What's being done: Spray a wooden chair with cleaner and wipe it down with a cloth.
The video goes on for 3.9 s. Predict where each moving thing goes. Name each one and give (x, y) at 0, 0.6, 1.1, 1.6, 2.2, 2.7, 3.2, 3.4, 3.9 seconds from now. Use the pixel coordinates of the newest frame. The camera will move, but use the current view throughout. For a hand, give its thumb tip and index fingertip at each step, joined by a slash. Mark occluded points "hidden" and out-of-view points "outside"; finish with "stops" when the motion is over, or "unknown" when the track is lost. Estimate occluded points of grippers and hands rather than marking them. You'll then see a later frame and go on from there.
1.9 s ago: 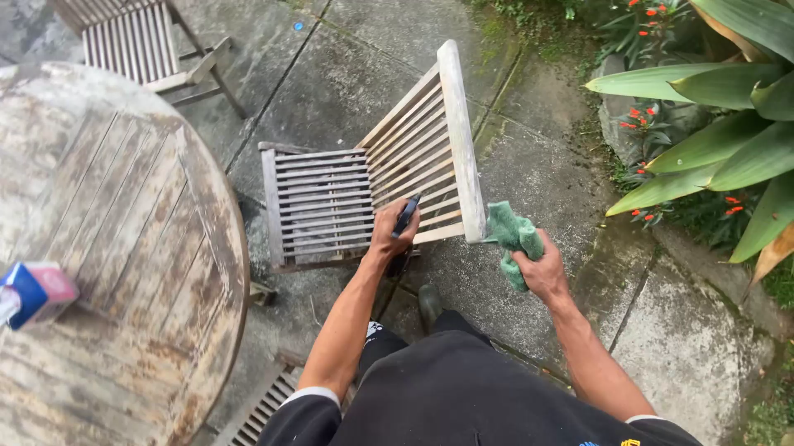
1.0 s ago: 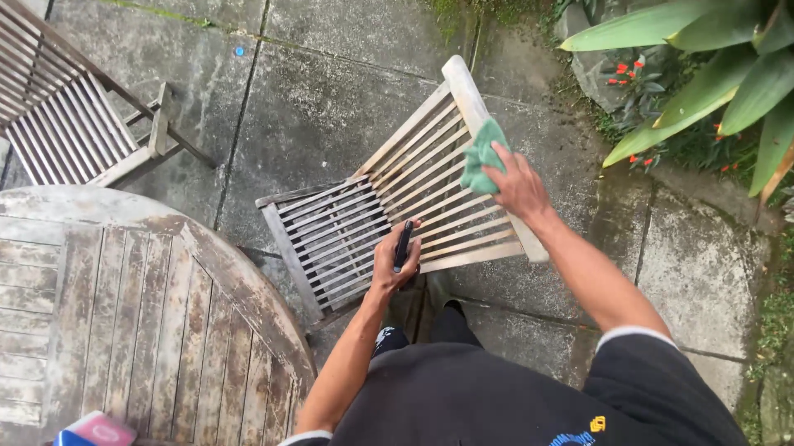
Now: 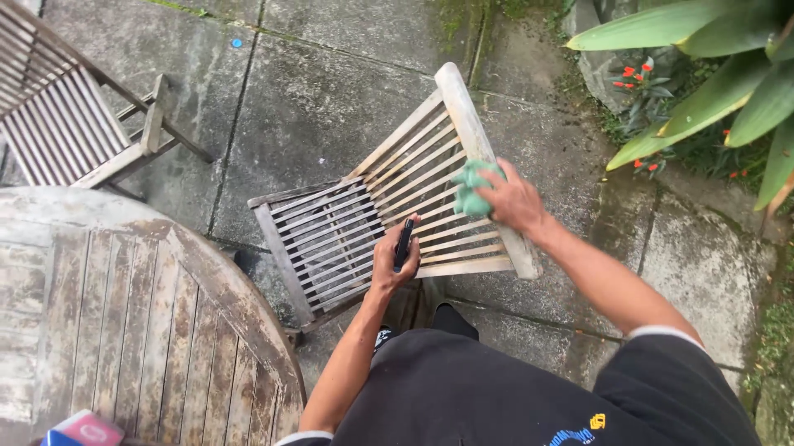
green cloth: (476, 188) (459, 145) (403, 143) (372, 151) (388, 149) (403, 153) (372, 190) (417, 165) (392, 191)
dark spray bottle with black trigger: (404, 250) (371, 263) (352, 257) (332, 247) (346, 242) (342, 251) (334, 258) (344, 258) (340, 256)
left hand: (414, 241)/(413, 216) (377, 255)/(375, 231) (359, 246)/(357, 224) (337, 237)/(330, 218) (352, 234)/(351, 216) (351, 242)/(348, 225) (342, 247)/(337, 231) (353, 248)/(350, 232) (348, 246)/(345, 229)
right hand: (497, 203)/(474, 189) (469, 160)/(454, 149) (413, 151)/(417, 151) (377, 164)/(373, 158) (396, 161)/(397, 153) (409, 178)/(404, 166) (382, 203)/(386, 203) (428, 183)/(426, 178) (398, 211)/(399, 205)

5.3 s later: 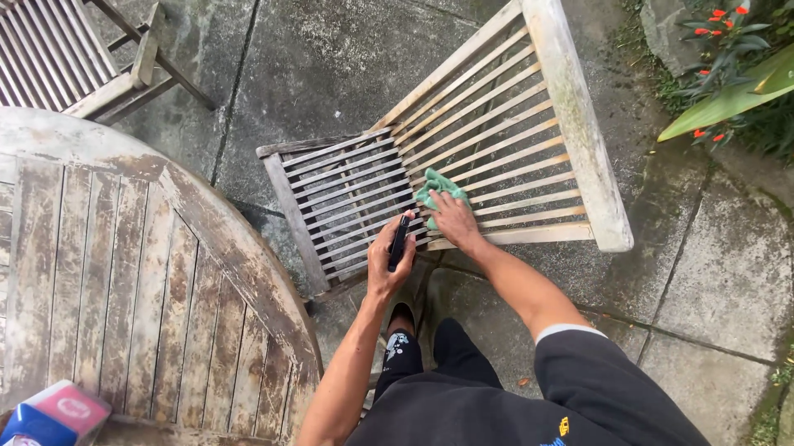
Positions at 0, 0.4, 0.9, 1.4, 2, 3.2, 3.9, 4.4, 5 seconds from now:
green cloth: (438, 192) (510, 188) (449, 229) (470, 203) (363, 236) (398, 170) (391, 161) (319, 204) (273, 207)
dark spray bottle with black trigger: (399, 245) (425, 263) (428, 271) (407, 271) (340, 298) (326, 283) (326, 274) (316, 268) (314, 277)
left hand: (412, 237)/(408, 215) (437, 254)/(436, 233) (439, 261)/(439, 240) (417, 262)/(413, 242) (340, 288)/(329, 272) (327, 274)/(315, 261) (327, 267)/(317, 252) (316, 260)/(305, 246) (315, 270)/(304, 255)
right hand: (438, 216)/(438, 214) (521, 217)/(516, 212) (465, 239)/(466, 241) (473, 233)/(471, 221) (360, 267)/(351, 239) (394, 202)/(393, 173) (391, 187)/(393, 160) (343, 214)/(326, 205) (276, 222)/(275, 216)

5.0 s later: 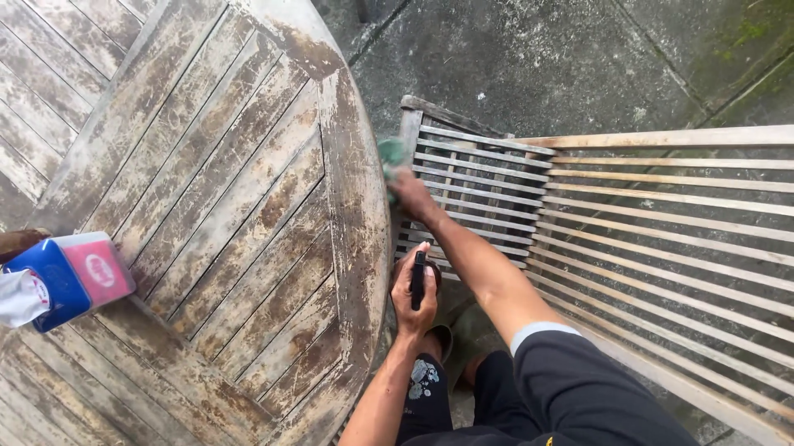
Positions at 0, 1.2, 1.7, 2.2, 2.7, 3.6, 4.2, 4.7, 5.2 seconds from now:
green cloth: (392, 161) outside outside outside outside outside outside (709, 122) (652, 130)
dark spray bottle with black trigger: (422, 279) (712, 370) outside outside outside outside outside outside outside
left hand: (426, 272)/(424, 248) (736, 357)/(759, 325) outside outside outside outside outside outside outside
right hand: (386, 179)/(386, 170) outside outside outside outside outside outside (747, 125)/(719, 129) (670, 133)/(652, 134)

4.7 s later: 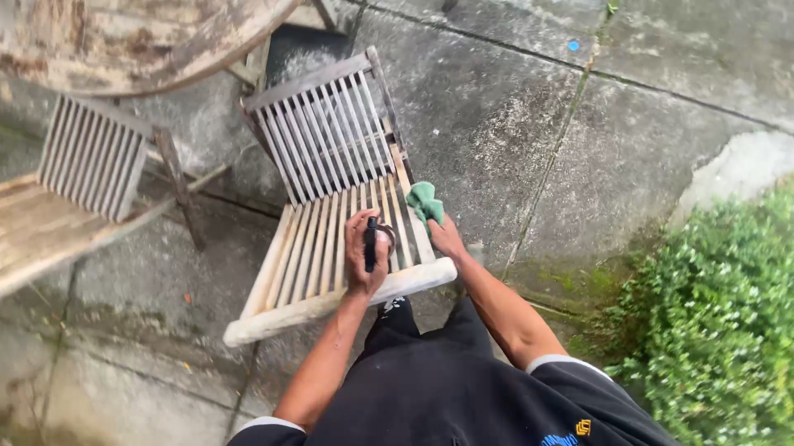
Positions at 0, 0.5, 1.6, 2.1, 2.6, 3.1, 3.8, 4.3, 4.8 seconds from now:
green cloth: (424, 203) (416, 190) (394, 190) (407, 299) (306, 335) (230, 310) (279, 241) (267, 267) (288, 215)
dark spray bottle with black trigger: (376, 243) (390, 231) (383, 240) (337, 357) (289, 428) (234, 416) (212, 335) (204, 313) (194, 321)
left hand: (380, 237)/(374, 212) (392, 235)/(378, 216) (383, 242)/(371, 225) (323, 368)/(303, 355) (274, 430)/(256, 420) (224, 408)/(209, 400) (208, 326)/(198, 319) (201, 305)/(193, 295) (191, 313)/(183, 301)
right hand: (429, 220)/(426, 215) (417, 197)/(416, 194) (405, 197)/(404, 192) (431, 298)/(409, 298) (330, 335)/(300, 333) (243, 307)/(231, 294) (282, 244)/(272, 235) (278, 270)/(272, 265) (291, 219)/(285, 212)

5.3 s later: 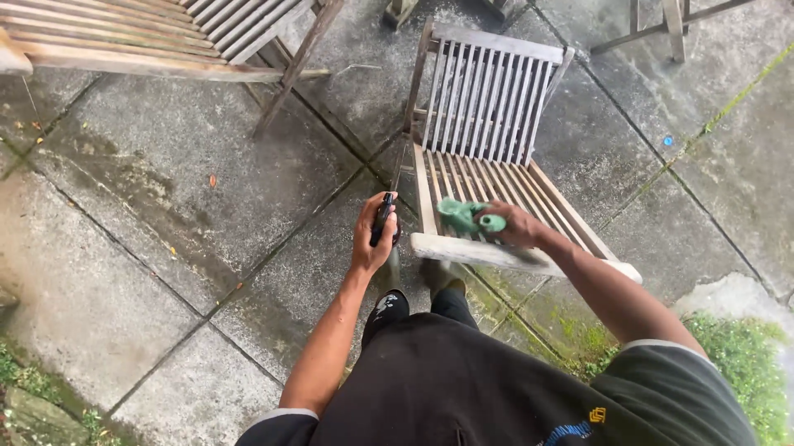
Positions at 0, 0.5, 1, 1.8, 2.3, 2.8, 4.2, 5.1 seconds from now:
green cloth: (465, 217) (430, 225) (611, 262) (645, 294) (451, 257) (534, 269) (475, 229) (450, 211)
dark spray bottle with black trigger: (386, 224) (398, 233) (409, 263) (427, 299) (393, 297) (451, 324) (377, 275) (436, 283)
left hand: (392, 214)/(394, 197) (408, 224)/(410, 204) (415, 254)/(419, 231) (433, 286)/(442, 261) (404, 293)/(421, 273) (459, 319)/(483, 304) (384, 269)/(397, 244) (433, 273)/(424, 249)
right hand: (483, 236)/(474, 224) (434, 239)/(428, 223) (594, 269)/(604, 262) (627, 292)/(650, 287) (435, 280)/(434, 262) (510, 276)/(524, 270) (461, 242)/(452, 236) (461, 229)/(448, 205)

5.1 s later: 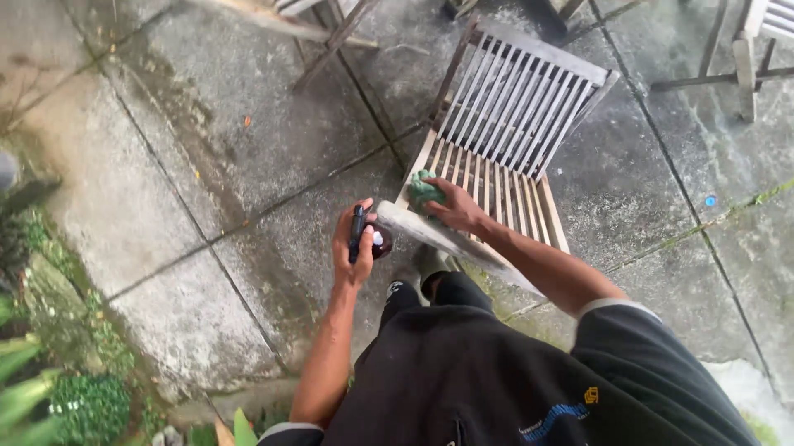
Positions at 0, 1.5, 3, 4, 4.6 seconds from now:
green cloth: (424, 190) (523, 206) (500, 166) (494, 156) (442, 160)
dark spray bottle with black trigger: (368, 238) (531, 312) (524, 305) (492, 283) (475, 279)
left hand: (368, 228)/(368, 204) (525, 304)/(505, 299) (517, 287)/(501, 295) (484, 267)/(470, 276) (470, 260)/(452, 272)
right hand: (429, 208)/(425, 184) (540, 224)/(529, 207) (506, 172)/(514, 156) (500, 165)/(502, 155) (457, 171)/(449, 163)

